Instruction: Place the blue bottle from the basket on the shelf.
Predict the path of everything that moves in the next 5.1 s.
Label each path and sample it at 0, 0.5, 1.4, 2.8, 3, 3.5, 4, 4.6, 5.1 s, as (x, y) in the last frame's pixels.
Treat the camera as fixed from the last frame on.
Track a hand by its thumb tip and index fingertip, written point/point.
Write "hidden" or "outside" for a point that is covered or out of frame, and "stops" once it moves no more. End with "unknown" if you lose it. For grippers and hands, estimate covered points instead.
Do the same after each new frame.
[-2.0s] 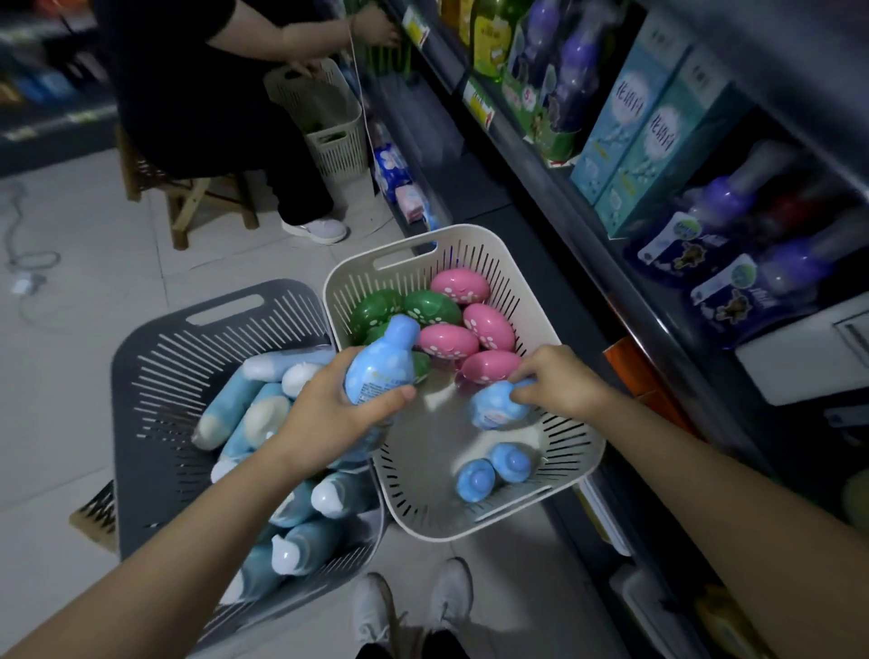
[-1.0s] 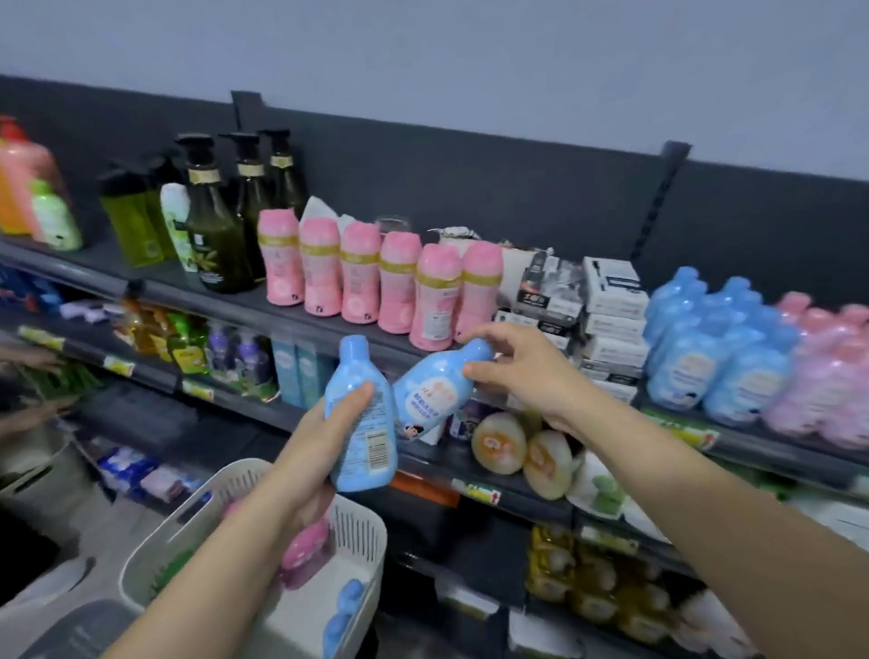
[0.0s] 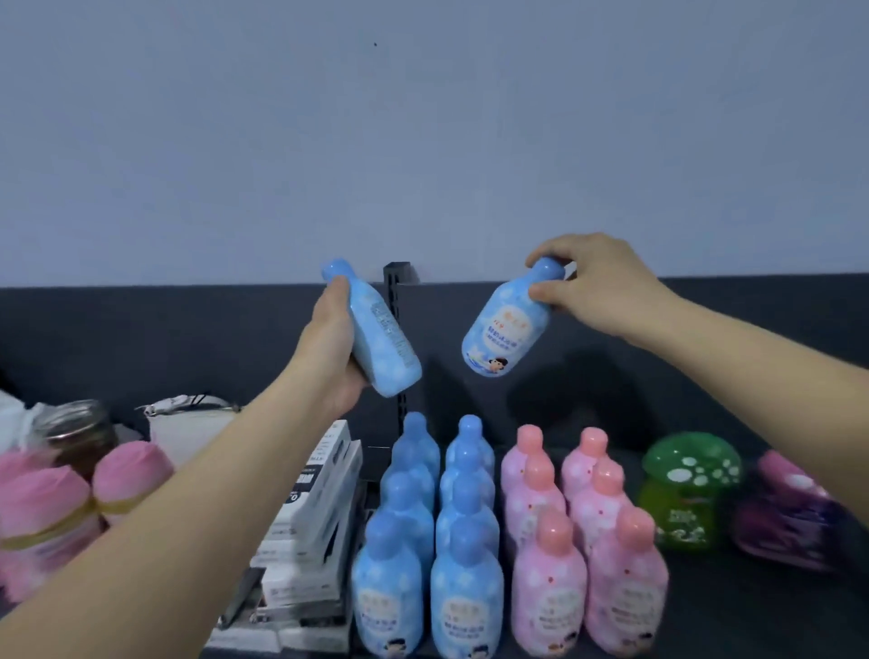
small blue bottle: (376, 336) (397, 358) (419, 410) hidden hidden hidden hidden hidden hidden
small blue bottle: (509, 323) (482, 391) (469, 412) hidden hidden hidden hidden hidden hidden
left hand: (347, 275)/(373, 299) (408, 318)/(397, 333) (436, 382)/(424, 396) outside unknown
right hand: (534, 284)/(524, 263) (489, 372)/(482, 357) (469, 396)/(465, 396) (122, 551)/(105, 516) outside outside outside outside outside

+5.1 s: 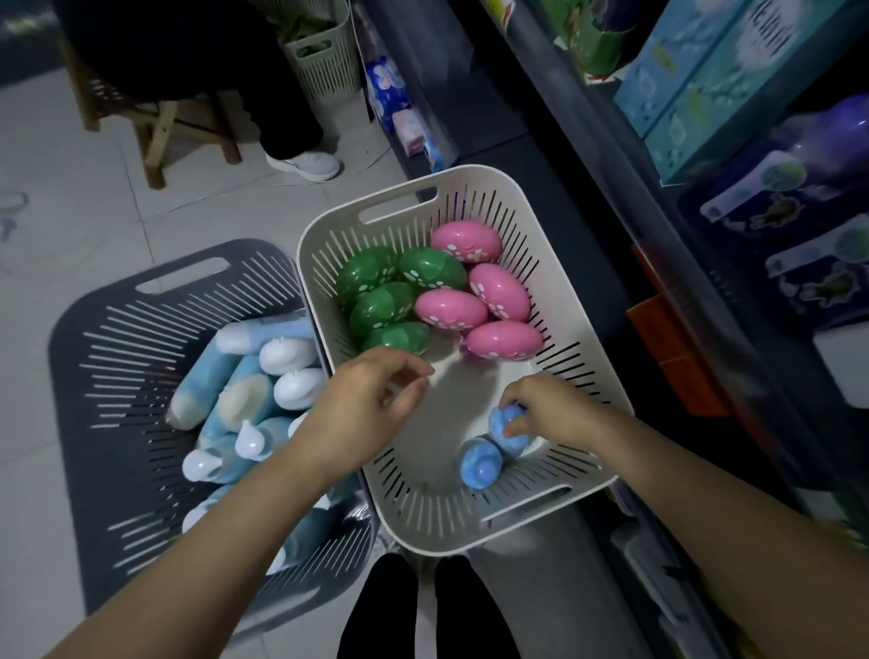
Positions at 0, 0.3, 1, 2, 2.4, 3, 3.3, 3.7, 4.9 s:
small blue bottle: (509, 428) (501, 403) (372, 341) (339, 403) hidden hidden hidden hidden hidden
small blue bottle: (479, 463) (479, 463) (479, 467) (512, 432) outside hidden hidden hidden hidden
left hand: (422, 380)/(432, 372) (453, 385)/(456, 367) (393, 331)/(384, 301) (400, 394)/(377, 319) unknown
right hand: (504, 428)/(501, 409) (503, 378)/(502, 372) (486, 494)/(460, 459) (587, 329)/(551, 340) unknown

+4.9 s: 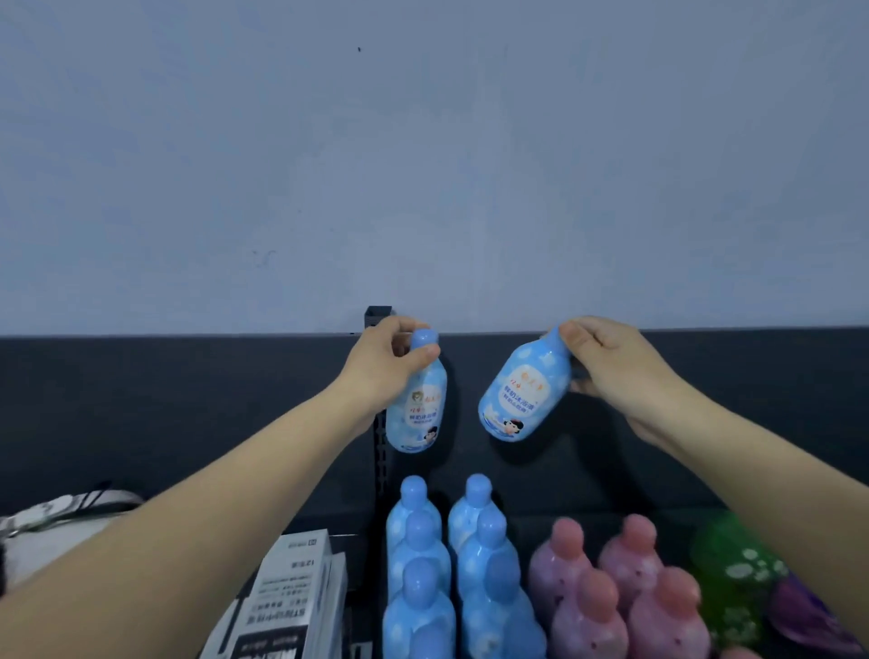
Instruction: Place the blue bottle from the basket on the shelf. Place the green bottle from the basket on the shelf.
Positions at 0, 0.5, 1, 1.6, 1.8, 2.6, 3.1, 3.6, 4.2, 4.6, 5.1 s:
small blue bottle: (417, 397) (424, 455) (416, 476) (419, 476) (419, 476) (430, 479) (430, 479) hidden hidden hidden hidden
small blue bottle: (525, 389) (501, 418) (489, 449) (466, 472) (463, 474) (479, 472) (479, 472) hidden hidden hidden hidden
left hand: (432, 339)/(429, 327) (429, 409)/(432, 400) (421, 456)/(423, 449) (426, 446)/(425, 438) (425, 457)/(423, 439) (467, 449)/(466, 433) outside unknown
right hand: (562, 323)/(541, 344) (511, 363)/(499, 376) (490, 399)/(482, 414) (463, 448)/(457, 460) (458, 454)/(453, 456) (567, 447)/(559, 430) (724, 650)/(690, 619) unknown

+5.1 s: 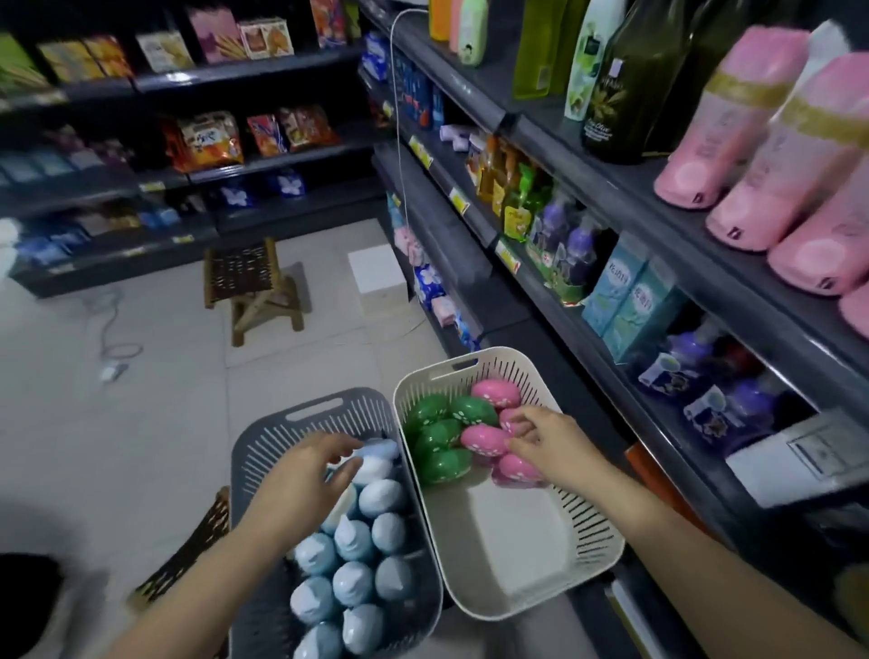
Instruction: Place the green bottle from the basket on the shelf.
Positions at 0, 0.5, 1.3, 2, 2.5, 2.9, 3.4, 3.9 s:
green mushroom-shaped bottle: (445, 466) (445, 463) (451, 434) (351, 425) (337, 454) (350, 433) (366, 393) (419, 408)
green mushroom-shaped bottle: (437, 436) (437, 436) (434, 436) (432, 436) (431, 444) (436, 415) (457, 391) (606, 614)
left hand: (357, 461)/(363, 448) (374, 443)/(373, 439) (432, 429)/(423, 404) (363, 427)/(349, 417) (349, 451)/(332, 445) (362, 433)/(346, 426) (379, 401)/(364, 388) (434, 449)/(416, 407)
right hand: (511, 441)/(505, 419) (456, 469)/(453, 435) (455, 441)/(458, 409) (447, 450)/(431, 414) (456, 475)/(442, 440) (440, 427)/(444, 396) (469, 390)/(483, 349) (621, 530)/(701, 476)

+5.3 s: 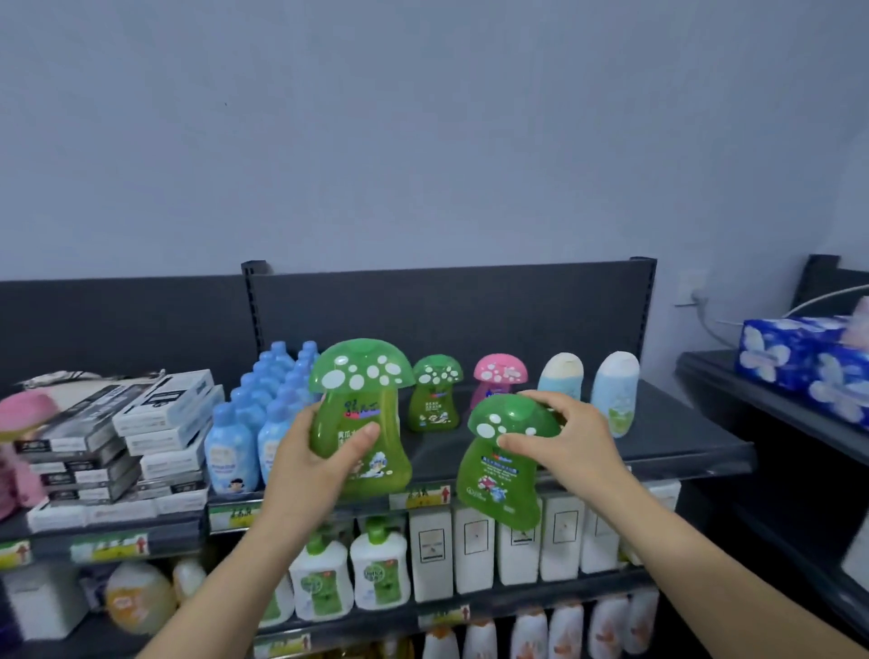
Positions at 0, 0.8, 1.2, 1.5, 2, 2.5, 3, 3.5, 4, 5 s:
green mushroom-shaped bottle: (360, 414) (382, 328) (401, 335) (430, 350) (479, 403) (477, 419) (448, 424) (439, 420) (440, 423) hidden
green mushroom-shaped bottle: (505, 458) (432, 382) (445, 380) (478, 352) (478, 352) (456, 380) (452, 371) (451, 379) (451, 379) hidden
left hand: (378, 427)/(352, 403) (391, 334)/(371, 323) (412, 341)/(390, 330) (441, 359)/(415, 341) (478, 406)/(463, 401) (440, 362)/(438, 350) (461, 363)/(443, 375) (445, 416)/(446, 376) (441, 411)/(440, 369) outside
right hand: (499, 445)/(509, 403) (437, 402)/(435, 367) (436, 393)/(438, 356) (462, 348)/(453, 336) (484, 409)/(484, 384) (484, 438)/(486, 406) (457, 450)/(461, 423) (443, 449)/(453, 425) (455, 447)/(460, 422) (98, 641)/(87, 612)

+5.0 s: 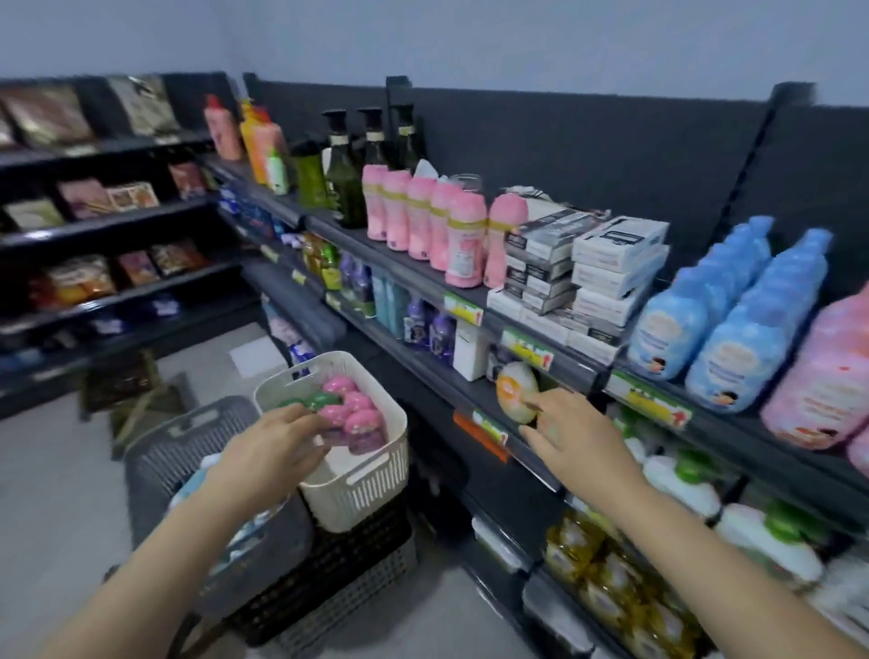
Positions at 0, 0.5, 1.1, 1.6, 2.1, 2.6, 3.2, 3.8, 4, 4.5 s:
green mushroom-shaped bottle: (323, 401) (323, 401) (323, 401) (317, 397) (318, 404) (292, 359) (201, 396) (203, 417) (206, 391) (214, 327)
green mushroom-shaped bottle: hidden (289, 416) (289, 416) (289, 416) (289, 416) (288, 417) (286, 419) (292, 420) (293, 392) (301, 334)
left hand: (326, 450)/(329, 432) (210, 437)/(212, 423) (251, 396)/(250, 380) (274, 378)/(269, 376) (274, 380)/(269, 376) (294, 362)/(282, 353) (212, 393)/(197, 392) (212, 412)/(196, 414) (216, 386)/(200, 390) (220, 324)/(211, 331)
right hand: (522, 421)/(518, 392) (346, 391)/(348, 373) (328, 367)/(324, 359) (313, 393)/(316, 381) (317, 401)/(314, 391) (291, 341)/(289, 328) (289, 414)/(282, 396) (293, 419)/(287, 404) (290, 390)/(290, 373) (291, 323)/(308, 310)

